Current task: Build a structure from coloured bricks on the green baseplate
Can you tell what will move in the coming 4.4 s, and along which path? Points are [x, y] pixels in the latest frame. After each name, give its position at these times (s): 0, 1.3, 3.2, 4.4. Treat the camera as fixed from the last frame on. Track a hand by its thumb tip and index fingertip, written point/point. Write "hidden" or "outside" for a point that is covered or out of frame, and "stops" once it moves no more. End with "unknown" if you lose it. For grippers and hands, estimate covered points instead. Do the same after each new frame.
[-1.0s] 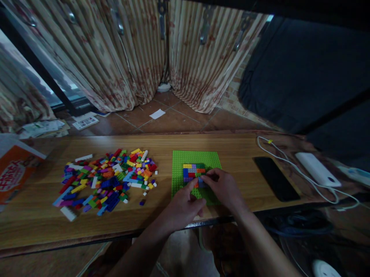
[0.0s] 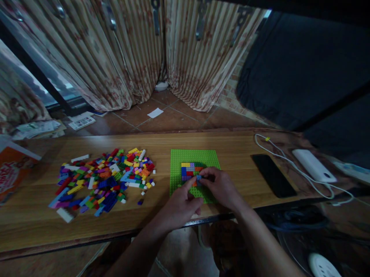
left hand: [203, 200]/[197, 179] [205, 200]/[200, 179] [180, 192]/[187, 184] [182, 192]/[190, 186]
right hand: [200, 179]/[198, 177] [198, 176]/[202, 177] [161, 183]/[151, 172] [160, 181]/[157, 177]

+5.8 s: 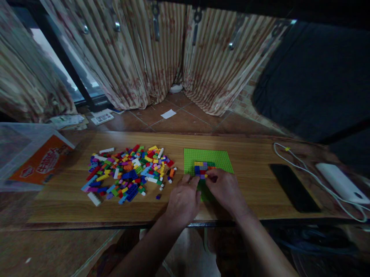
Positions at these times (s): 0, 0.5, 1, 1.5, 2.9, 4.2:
left hand: [197, 191]/[200, 179] [196, 192]/[200, 181] [196, 192]/[200, 182] [196, 194]/[200, 182] [203, 193]/[211, 185] [177, 177]/[183, 171]
right hand: [209, 178]/[204, 177] [209, 178]/[204, 178] [208, 177]/[204, 177] [211, 177]/[205, 173] [167, 184]/[163, 177] unknown

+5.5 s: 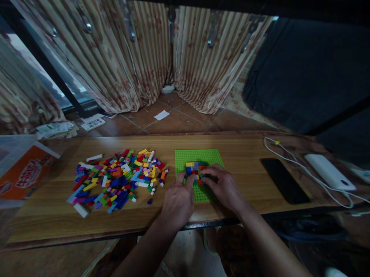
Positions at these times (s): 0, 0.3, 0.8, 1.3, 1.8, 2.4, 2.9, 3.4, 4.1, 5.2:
left hand: [190, 189]/[195, 176] [189, 191]/[196, 177] [189, 191]/[196, 176] [190, 193]/[199, 177] [192, 188]/[198, 178] [176, 180]/[183, 165] [181, 178]/[185, 166] [194, 175]/[197, 178] [208, 179]/[201, 191] [155, 170]/[154, 187]
right hand: [204, 178]/[199, 175] [200, 178]/[197, 175] [200, 178]/[197, 172] [207, 170]/[204, 170] [207, 170]/[203, 170] [217, 164]/[213, 162] [191, 184]/[189, 167] [196, 182]/[190, 168] [197, 182]/[189, 167] unknown

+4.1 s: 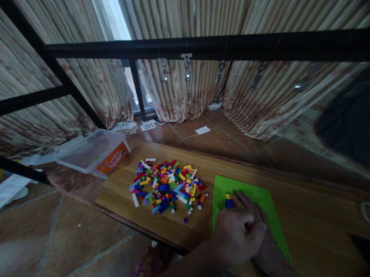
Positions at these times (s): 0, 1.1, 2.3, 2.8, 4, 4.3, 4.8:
long yellow brick: hidden hidden [191, 177] [218, 190] [220, 188] [205, 183] [178, 178]
magenta brick: hidden hidden [193, 174] [222, 189] [239, 198] [236, 196] [228, 198]
lime green brick: hidden hidden [196, 171] [227, 191] hidden hidden hidden
left hand: [261, 227]/[251, 238] [214, 198]/[208, 213] [177, 172]/[183, 178] [222, 194]/[227, 187] [226, 192]/[227, 189] [208, 185]/[210, 182] [178, 180]/[181, 175]

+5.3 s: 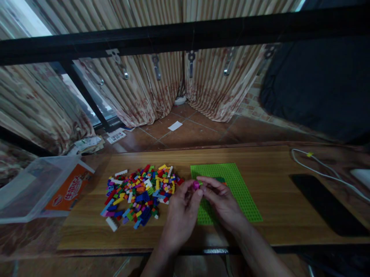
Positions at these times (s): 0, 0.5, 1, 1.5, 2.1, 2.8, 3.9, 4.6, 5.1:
magenta brick: [196, 185] [203, 187] [201, 190] [195, 190] [163, 184] hidden hidden hidden hidden
lime green brick: [201, 185] [204, 187] [208, 189] [203, 189] [206, 186] [181, 194] [171, 194] stops
dark blue brick: hidden hidden hidden hidden hidden hidden hidden [162, 199] [222, 173]
left hand: [199, 189]/[198, 182] [205, 193]/[205, 187] [204, 189]/[206, 194] [196, 187]/[198, 188] [166, 185]/[170, 181] [157, 189]/[162, 184] [129, 183]/[134, 178] [146, 181]/[147, 178] [195, 191]/[199, 187]
right hand: [202, 187]/[198, 179] [205, 189]/[203, 183] [208, 187]/[203, 183] [205, 185]/[199, 181] [208, 183]/[204, 179] [180, 198]/[175, 191] [146, 225]/[136, 217] [160, 203]/[155, 196] [218, 173]/[218, 169]

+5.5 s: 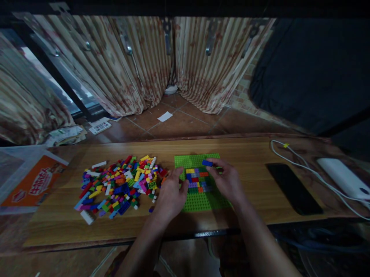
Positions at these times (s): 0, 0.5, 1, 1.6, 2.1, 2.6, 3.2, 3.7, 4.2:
dark blue brick: [208, 163] [195, 168] [195, 171] [201, 171] [167, 192] [162, 194] hidden hidden hidden
left hand: [185, 180]/[185, 169] [184, 178]/[186, 166] [184, 179]/[186, 166] [159, 173]/[164, 173] [149, 190]/[153, 187] [156, 179]/[158, 178] [183, 171]/[184, 177] [178, 171]/[181, 169] [181, 179]/[187, 174]
right hand: [208, 167]/[205, 161] [196, 171]/[195, 166] [199, 174]/[196, 169] [203, 173]/[203, 170] [170, 194]/[169, 192] [189, 173]/[188, 172] [192, 177]/[190, 167] [193, 173]/[191, 165] [190, 176]/[187, 169]

